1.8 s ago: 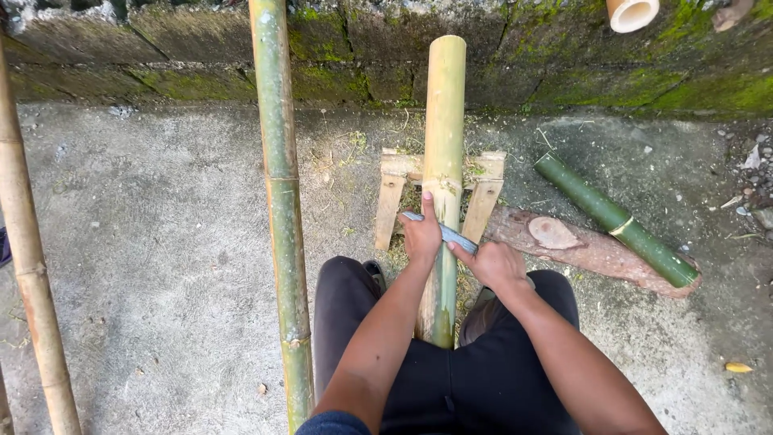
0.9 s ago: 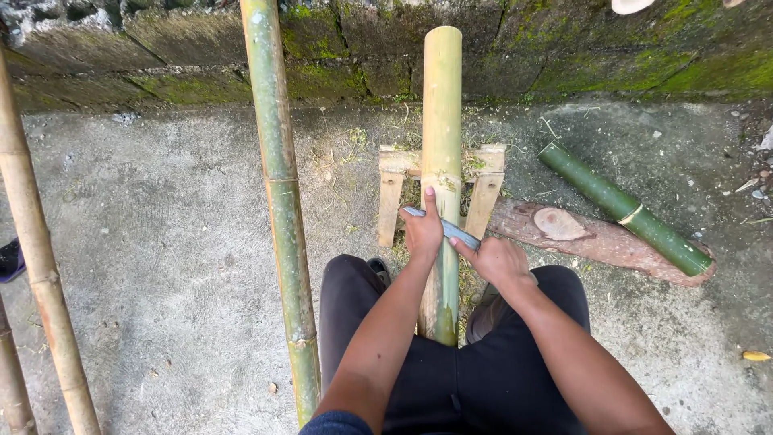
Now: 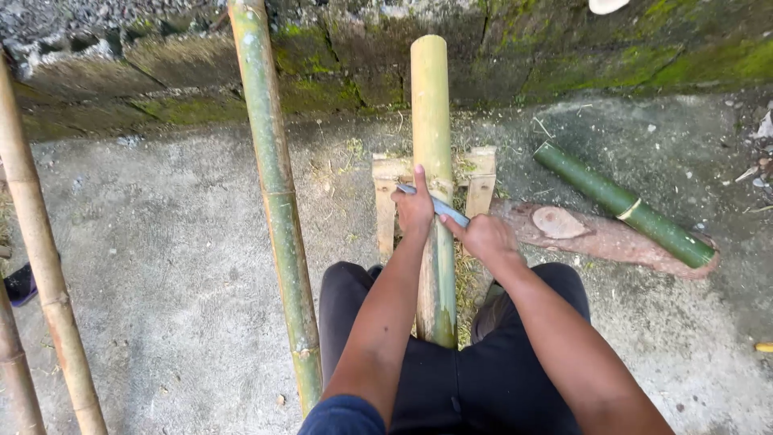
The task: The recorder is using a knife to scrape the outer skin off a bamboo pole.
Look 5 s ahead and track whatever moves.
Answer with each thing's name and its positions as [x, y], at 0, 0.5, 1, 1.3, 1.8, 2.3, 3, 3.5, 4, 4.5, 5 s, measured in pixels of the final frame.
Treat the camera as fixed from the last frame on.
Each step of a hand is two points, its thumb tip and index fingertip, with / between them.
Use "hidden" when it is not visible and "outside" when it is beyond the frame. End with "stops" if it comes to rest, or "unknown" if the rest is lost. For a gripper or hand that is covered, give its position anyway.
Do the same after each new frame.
knife with a grey blade: [446, 210] [444, 222] [447, 231] [446, 211] [450, 239] [453, 246] [452, 220] [453, 233] [455, 236] [456, 224] [453, 238]
left hand: [418, 165]/[397, 193] [416, 179]/[396, 203] [420, 187]/[394, 206] [418, 169]/[394, 192] [417, 198]/[413, 217] [418, 210]/[411, 224] [421, 184]/[404, 206] [420, 190]/[404, 211] [425, 198]/[413, 214] [428, 185]/[405, 209] [425, 197]/[410, 219]
right hand: [442, 216]/[476, 239] [441, 226]/[472, 251] [446, 239]/[480, 260] [443, 221]/[476, 246] [446, 253]/[483, 268] [451, 261]/[489, 274] [451, 232]/[490, 249] [451, 243]/[491, 262] [456, 249]/[493, 266] [454, 236]/[493, 257] [454, 250]/[491, 266]

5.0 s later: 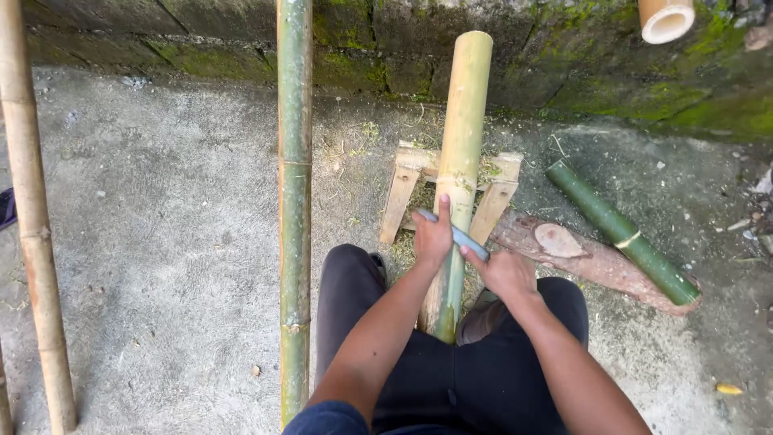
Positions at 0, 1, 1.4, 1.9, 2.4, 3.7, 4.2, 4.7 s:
knife with a grey blade: [463, 238] [455, 236] [456, 237] [460, 219] [456, 216] [457, 254] [457, 239] [461, 210]
pale, partly scraped bamboo section: [457, 185] [457, 182] [458, 183] [459, 180] [458, 185] [459, 201] stops
left hand: [443, 193]/[421, 213] [426, 196]/[410, 212] [426, 196]/[416, 215] [432, 182]/[426, 204] [431, 178]/[416, 202] [423, 211]/[413, 229] [429, 197]/[419, 222] [430, 172]/[424, 200]
right hand: [462, 250]/[494, 272] [455, 248]/[493, 263] [455, 247]/[493, 262] [459, 235]/[497, 251] [454, 230]/[491, 249] [451, 260]/[490, 272] [452, 254]/[481, 249] [458, 221]/[494, 238]

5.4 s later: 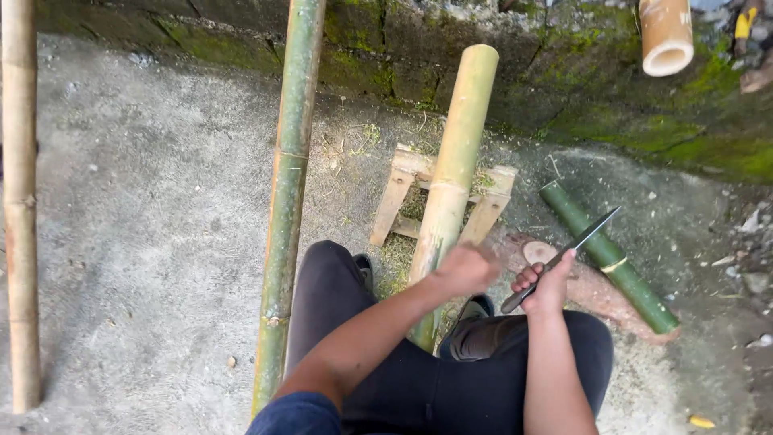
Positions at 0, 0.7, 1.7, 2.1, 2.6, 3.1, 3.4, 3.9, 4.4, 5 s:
knife with a grey blade: [565, 253] [448, 226] [551, 241] [443, 214] [453, 198] [452, 218] [495, 171] [523, 212] [441, 202] [443, 202]
pale, partly scraped bamboo section: [447, 197] [446, 194] [445, 191] [446, 194] [451, 199] [450, 205] [449, 200] [442, 187] [432, 185] [435, 190]
left hand: [490, 273]/[497, 265] [432, 189]/[426, 218] [476, 256]/[477, 253] [424, 179]/[425, 189] [428, 162]/[440, 189] [434, 179]/[440, 195] [463, 183]/[416, 180] [472, 251]/[475, 247] [433, 159]/[408, 174] [436, 154]/[408, 179]
right hand: [576, 251]/[541, 273] [448, 239]/[474, 260] [534, 238]/[530, 261] [445, 229]/[477, 255] [454, 210]/[489, 236] [452, 230]/[489, 254] [499, 190]/[494, 227] [530, 222]/[509, 251] [443, 213]/[466, 238] [442, 214]/[458, 245]

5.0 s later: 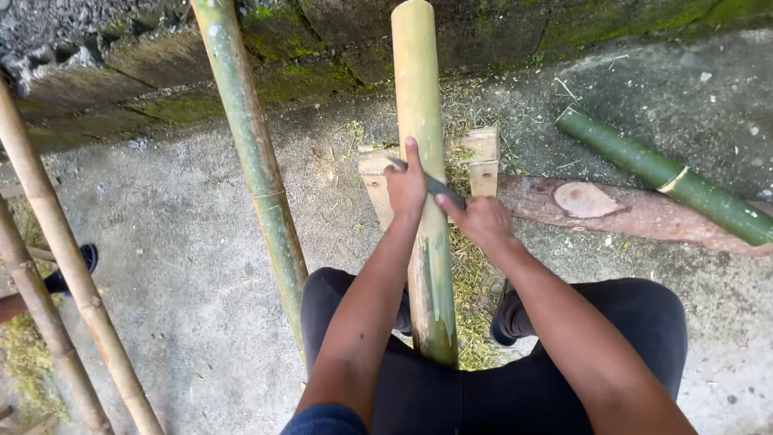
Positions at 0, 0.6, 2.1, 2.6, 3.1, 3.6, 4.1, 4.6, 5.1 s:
knife with a grey blade: [438, 188] [444, 201] [570, 173] [539, 155] [448, 254] [449, 304] [451, 307] [450, 298] [437, 246]
left hand: [410, 144]/[398, 176] [429, 149]/[390, 172] [496, 300]/[482, 293] [407, 231]/[419, 262] [381, 235]/[408, 230] [388, 269]/[420, 273] [398, 274]/[421, 278] [399, 265]/[423, 269] [389, 215]/[414, 224]
right hand: [439, 203]/[471, 227] [442, 206]/[461, 229] [546, 172]/[553, 187] [516, 178]/[517, 187] [460, 280]/[497, 279] [448, 320]/[491, 319] [448, 325]/[492, 326] [446, 313]/[491, 317] [432, 260]/[477, 265]

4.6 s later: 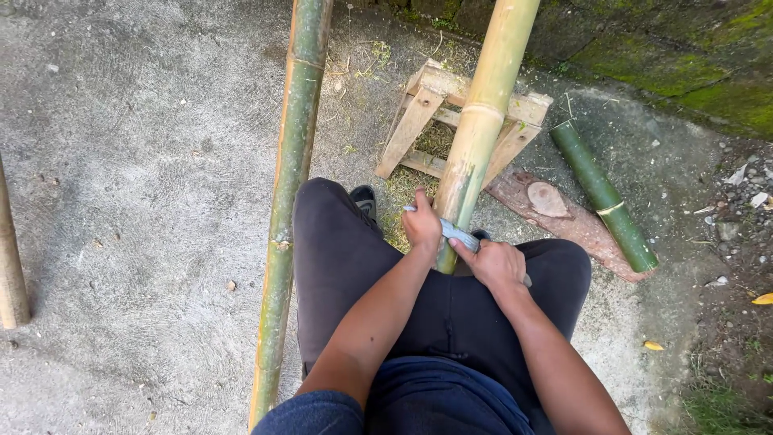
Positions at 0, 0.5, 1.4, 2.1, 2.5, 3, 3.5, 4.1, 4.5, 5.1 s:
knife with a grey blade: [454, 232] [461, 181] [461, 243] [462, 244] [463, 247] [462, 233] [472, 157] [461, 237] [462, 239] [468, 196]
left hand: [419, 186]/[431, 201] [430, 134]/[439, 155] [434, 195]/[434, 208] [434, 197]/[436, 207] [432, 197]/[434, 213] [431, 184]/[434, 205] [440, 104]/[437, 139] [439, 195]/[432, 205] [439, 192]/[429, 206] [450, 146]/[446, 186]
right hand: [451, 243]/[483, 259] [458, 191]/[489, 211] [460, 256]/[487, 272] [460, 257]/[488, 272] [459, 259]/[488, 276] [459, 244]/[486, 260] [469, 167]/[493, 190] [461, 250]/[489, 266] [459, 251]/[487, 267] [466, 207]/[490, 227]

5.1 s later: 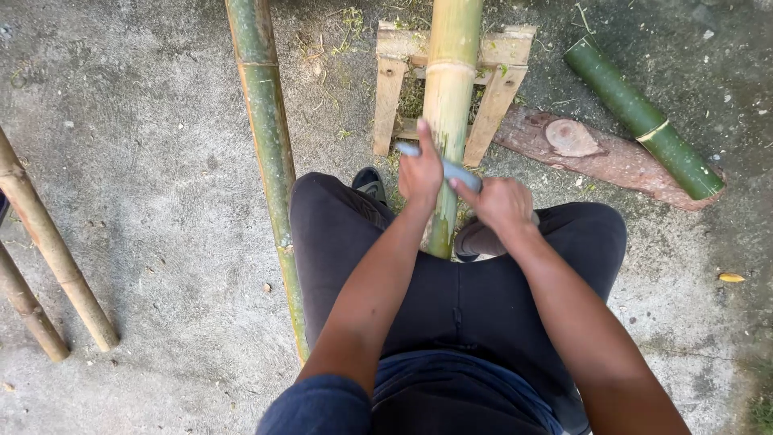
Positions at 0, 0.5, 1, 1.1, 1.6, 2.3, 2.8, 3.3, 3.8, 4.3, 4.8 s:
knife with a grey blade: [454, 170] [449, 216] [451, 196] [454, 163] [451, 194] [454, 147] [454, 157] [454, 176] [457, 153] [453, 173] [458, 133]
left hand: [421, 121]/[432, 162] [410, 173]/[416, 184] [414, 150]/[436, 184] [416, 115]/[431, 154] [414, 147]/[429, 169] [418, 97]/[423, 131] [421, 115]/[433, 143] [419, 126]/[429, 143] [422, 104]/[433, 129] [423, 122]/[430, 151] [429, 81]/[430, 121]
right hand: [453, 184]/[486, 198] [449, 231]/[488, 243] [449, 211]/[485, 220] [451, 180]/[489, 192] [448, 206]/[485, 214] [450, 161]/[492, 186] [453, 175]/[492, 194] [449, 189]/[486, 205] [451, 170]/[489, 185] [449, 184]/[483, 199] [453, 145]/[488, 165]

